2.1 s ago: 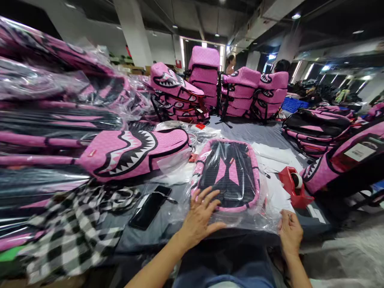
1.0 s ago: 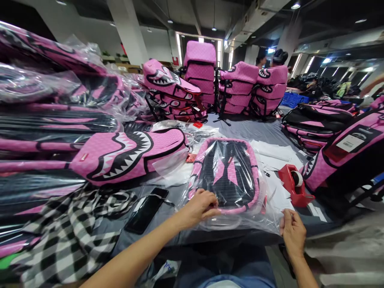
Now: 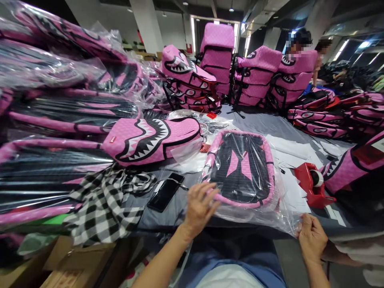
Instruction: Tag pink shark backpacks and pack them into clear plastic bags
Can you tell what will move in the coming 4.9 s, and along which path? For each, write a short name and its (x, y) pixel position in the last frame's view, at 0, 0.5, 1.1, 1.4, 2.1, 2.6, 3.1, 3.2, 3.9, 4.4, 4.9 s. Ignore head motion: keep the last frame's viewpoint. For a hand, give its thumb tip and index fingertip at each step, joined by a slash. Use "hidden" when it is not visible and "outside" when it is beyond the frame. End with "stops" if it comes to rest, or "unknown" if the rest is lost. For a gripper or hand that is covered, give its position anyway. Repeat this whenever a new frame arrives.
left hand: (217, 199)/(217, 188) (232, 213)/(232, 216) (235, 202)/(230, 205) (237, 204)/(229, 205) (235, 201)/(225, 201) (236, 201)/(226, 202) (237, 202)/(230, 202) (236, 201)/(230, 202) (236, 200)/(230, 202) (207, 196)/(204, 197) (208, 192)/(207, 197)
right hand: (306, 214)/(300, 217) (307, 212)/(300, 215) (299, 209)/(296, 213) (314, 215)/(311, 220) (336, 192)/(335, 198) (330, 191)/(332, 198) (335, 198)/(333, 211) (312, 201)/(314, 210) (249, 209)/(256, 200) (248, 215)/(256, 201) (337, 191)/(340, 198)

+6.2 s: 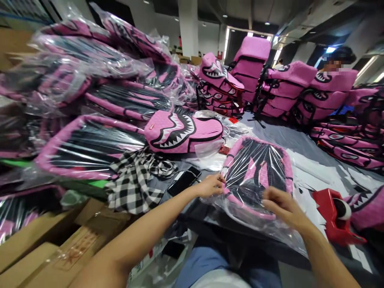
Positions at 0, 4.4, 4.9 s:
pink shark backpack: (183, 132) (243, 192) (241, 181)
right hand: (266, 200)/(273, 205) (269, 168)/(268, 171) (208, 154)/(211, 162)

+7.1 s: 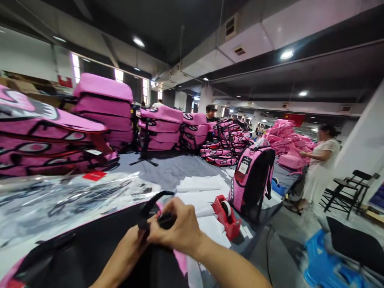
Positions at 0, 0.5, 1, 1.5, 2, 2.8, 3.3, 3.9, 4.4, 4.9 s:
pink shark backpack: (102, 256) hidden outside outside outside outside (86, 284) outside outside outside
right hand: (147, 233)/(160, 221) (123, 223)/(139, 205) (132, 226)/(137, 204) (144, 225)/(136, 214) (149, 236)/(144, 232) (147, 213)/(148, 204) (138, 211)/(142, 207) (99, 243)/(88, 232) (125, 286)/(118, 272) (131, 272)/(117, 273)

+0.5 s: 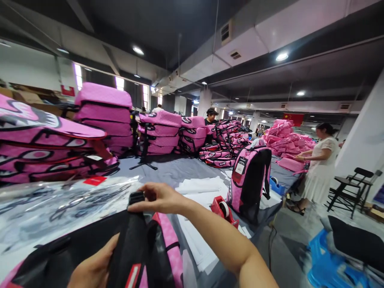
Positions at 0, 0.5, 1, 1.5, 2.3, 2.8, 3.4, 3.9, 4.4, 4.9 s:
pink shark backpack: (102, 256) (80, 286) outside outside (89, 286) (85, 278) outside outside outside outside
right hand: (118, 220)/(135, 203) (130, 226)/(136, 205) (142, 225)/(135, 214) (148, 236)/(143, 232) (146, 214)/(147, 205) (138, 212)/(141, 208) (99, 242)/(88, 233) (123, 284)/(117, 270) (128, 269)/(116, 271) outside

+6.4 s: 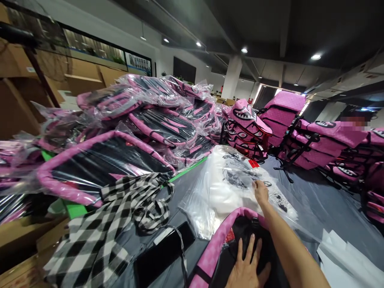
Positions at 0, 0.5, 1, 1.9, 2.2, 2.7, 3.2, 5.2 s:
pink shark backpack: (246, 256) outside stops
clear plastic bag: (237, 186) (253, 204) (246, 233) outside outside outside (280, 208) hidden
right hand: (251, 181)/(253, 184) (241, 207)/(238, 203) outside outside outside outside (369, 235)/(373, 248) unknown

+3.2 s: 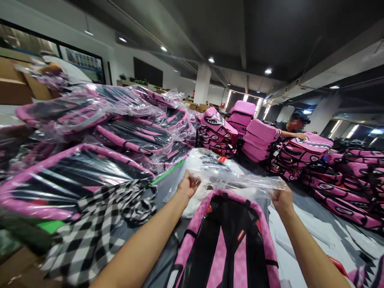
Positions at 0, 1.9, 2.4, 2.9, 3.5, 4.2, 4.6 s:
clear plastic bag: (233, 178) hidden (280, 246) (247, 260) (247, 260) (247, 260) (233, 253)

